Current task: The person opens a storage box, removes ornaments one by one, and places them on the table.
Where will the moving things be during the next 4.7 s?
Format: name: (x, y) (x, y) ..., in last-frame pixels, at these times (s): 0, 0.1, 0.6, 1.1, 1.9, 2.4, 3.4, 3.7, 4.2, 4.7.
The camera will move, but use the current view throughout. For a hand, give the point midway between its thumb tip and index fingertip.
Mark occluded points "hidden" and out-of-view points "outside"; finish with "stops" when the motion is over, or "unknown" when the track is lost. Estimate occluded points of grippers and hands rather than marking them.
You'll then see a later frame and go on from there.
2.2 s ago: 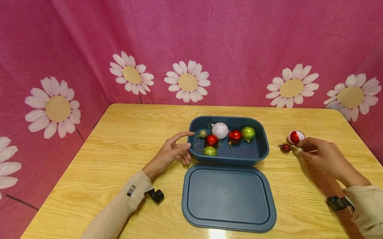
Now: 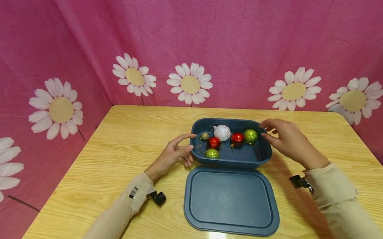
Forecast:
green glitter ornament: (250, 136) (250, 136) (250, 136) (250, 136) (250, 139) (253, 135) (258, 135) (261, 134) (261, 135) (265, 137)
right hand: (260, 131) (258, 130) (253, 131) (247, 136) (247, 138) (250, 135) (252, 135) (257, 136) (257, 136) (261, 138)

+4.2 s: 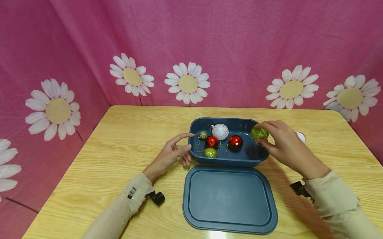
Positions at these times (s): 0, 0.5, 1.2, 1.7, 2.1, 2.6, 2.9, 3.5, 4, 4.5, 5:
green glitter ornament: (259, 134) (262, 135) (274, 136) (282, 132) (290, 131) (302, 131) (309, 131) (315, 133) (314, 138) (310, 140) (312, 148)
right hand: (255, 135) (259, 137) (269, 137) (277, 134) (285, 132) (297, 131) (303, 130) (309, 132) (310, 135) (305, 138) (305, 139)

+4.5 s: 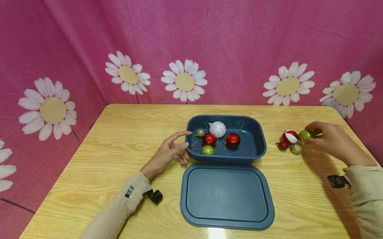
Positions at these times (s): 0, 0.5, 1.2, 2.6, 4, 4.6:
green glitter ornament: (306, 137) (309, 145) stops
right hand: (302, 134) (301, 135) (291, 125) (247, 129) (234, 141) (234, 141)

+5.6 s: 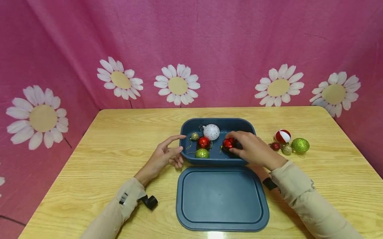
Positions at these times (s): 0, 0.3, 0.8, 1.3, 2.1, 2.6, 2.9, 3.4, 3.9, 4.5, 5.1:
large shiny red ornament: (229, 144) (230, 143) (237, 143) (239, 145) (258, 138) (275, 136) (276, 140) (275, 147) stops
right hand: (228, 143) (230, 142) (236, 143) (238, 145) (256, 140) (273, 138) (274, 140) (271, 148) (272, 150) (272, 150) (272, 141)

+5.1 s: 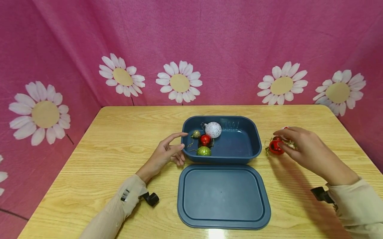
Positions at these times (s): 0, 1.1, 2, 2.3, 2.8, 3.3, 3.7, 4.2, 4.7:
green glitter ornament: (203, 151) (203, 151) (203, 151) (203, 151) (200, 151) (201, 151) (193, 149) (194, 150) (199, 148)
right hand: (275, 140) (252, 132) (228, 135) (214, 141) (204, 149) (206, 148) (204, 147) (198, 148) (198, 147)

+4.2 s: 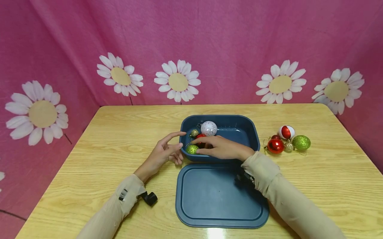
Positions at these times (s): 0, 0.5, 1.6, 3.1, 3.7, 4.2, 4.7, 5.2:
green glitter ornament: (193, 149) (197, 147) (216, 144) (250, 140) (283, 147) (289, 153) stops
right hand: (196, 147) (197, 146) (215, 141) (247, 139) (278, 145) (286, 149) (286, 153) (288, 152)

